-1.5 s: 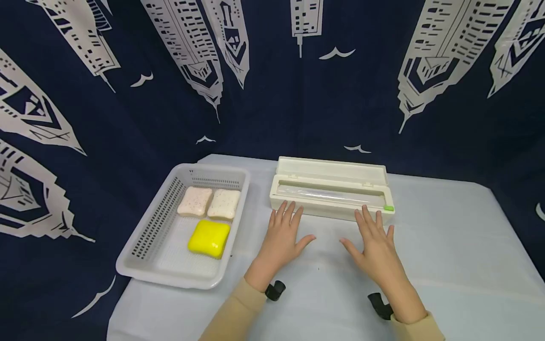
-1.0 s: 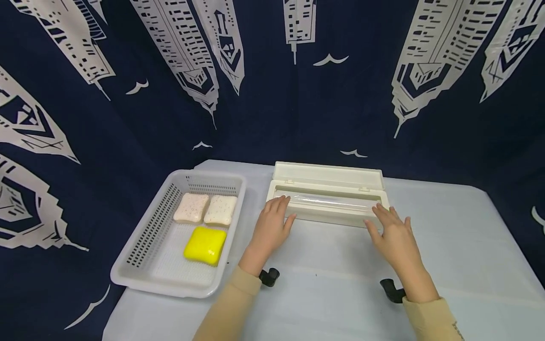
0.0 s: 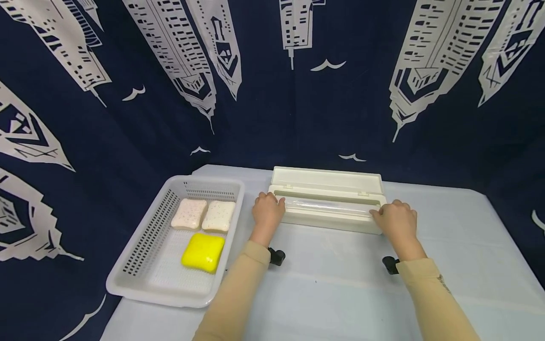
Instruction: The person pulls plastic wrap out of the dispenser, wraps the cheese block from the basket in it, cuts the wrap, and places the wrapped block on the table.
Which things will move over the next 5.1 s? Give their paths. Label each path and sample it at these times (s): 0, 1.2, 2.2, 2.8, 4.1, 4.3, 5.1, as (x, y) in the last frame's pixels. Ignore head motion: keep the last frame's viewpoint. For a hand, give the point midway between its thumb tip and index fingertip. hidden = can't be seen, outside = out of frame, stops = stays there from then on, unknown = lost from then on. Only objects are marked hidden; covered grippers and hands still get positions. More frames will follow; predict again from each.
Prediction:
clear plastic wrap sheet: (327, 207) (325, 207) (314, 202) (318, 201) (326, 204) (327, 204) (328, 193)
left hand: (284, 201) (286, 193) (287, 186) (283, 186) (282, 197) (283, 193) (280, 171)
right hand: (381, 215) (377, 211) (344, 207) (354, 203) (380, 210) (379, 205) (391, 178)

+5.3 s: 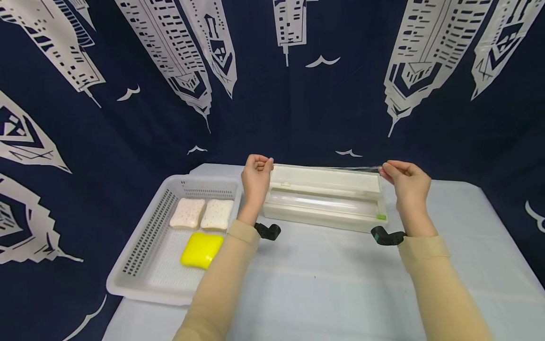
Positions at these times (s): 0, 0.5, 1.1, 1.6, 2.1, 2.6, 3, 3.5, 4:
clear plastic wrap sheet: (325, 185) (329, 166) (332, 151) (333, 148) (332, 171) (328, 216) (325, 252) (323, 274) (323, 276)
left hand: (276, 160) (277, 139) (273, 121) (264, 115) (256, 141) (245, 204) (250, 266) (261, 310) (264, 324)
right hand: (391, 163) (401, 133) (414, 105) (427, 100) (439, 150) (440, 242) (428, 294) (395, 326) (391, 337)

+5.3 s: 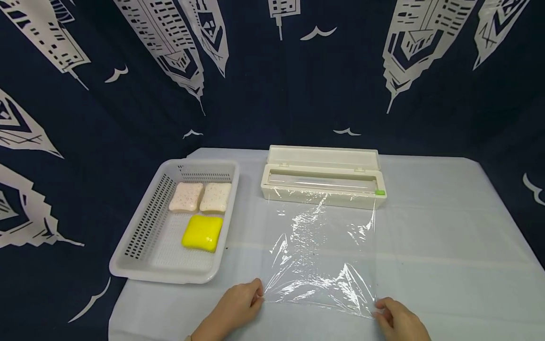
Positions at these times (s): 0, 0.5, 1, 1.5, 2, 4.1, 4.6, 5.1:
yellow cheese block: (202, 233) (202, 233) (202, 233) (202, 233) (202, 233) (212, 209) (288, 242) (321, 254)
left hand: (267, 297) (266, 292) (247, 254) (199, 206) (203, 208) (210, 209) (286, 239) (319, 251)

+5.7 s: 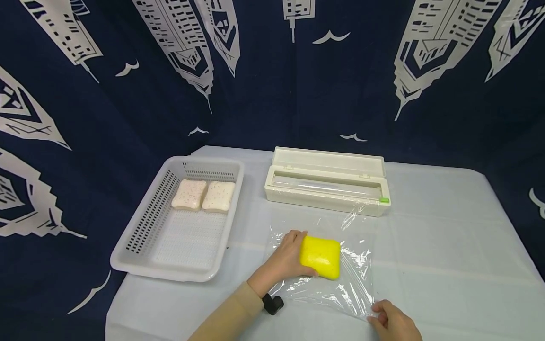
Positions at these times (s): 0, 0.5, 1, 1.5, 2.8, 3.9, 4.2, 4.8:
clear plastic wrap sheet: (323, 253) (323, 253) (323, 253) (322, 253) (322, 241) stops
left hand: (318, 252) (301, 261) (275, 301) (271, 296) (279, 250) (298, 261) (307, 267) (307, 262)
right hand: (377, 316) (377, 314) (377, 323) (383, 321) (378, 268) (357, 277) (344, 278) (344, 269)

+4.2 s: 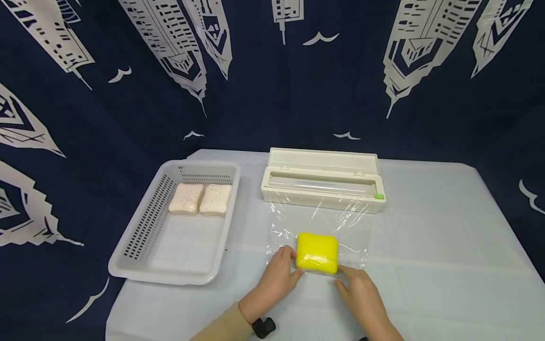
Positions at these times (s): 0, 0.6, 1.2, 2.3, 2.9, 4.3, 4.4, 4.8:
yellow cheese block: (317, 253) (317, 252) (320, 235) (321, 211) stops
clear plastic wrap sheet: (319, 238) (319, 238) (321, 227) (321, 208) stops
left hand: (305, 265) (305, 260) (309, 236) (311, 202) (326, 189) (383, 194) stops
right hand: (342, 275) (343, 266) (344, 242) (344, 204) (378, 194) stops

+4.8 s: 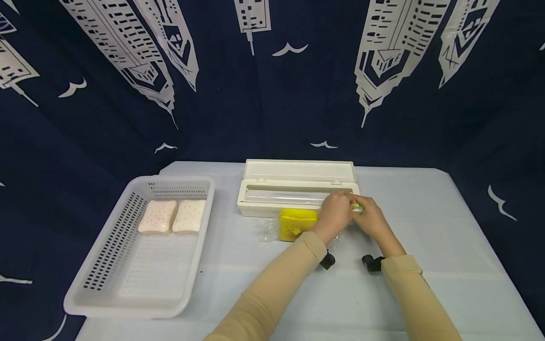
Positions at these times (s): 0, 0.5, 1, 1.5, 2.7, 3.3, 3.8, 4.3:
green slide cutter: (357, 206) (355, 204) (336, 203) (303, 202) (243, 201) stops
left hand: (360, 204) (355, 203) (336, 204) (305, 202) (248, 200) (260, 207) (261, 213) (264, 227)
right hand: (354, 204) (353, 203) (350, 203) (349, 202) (350, 202) (354, 206) (356, 217) (353, 229)

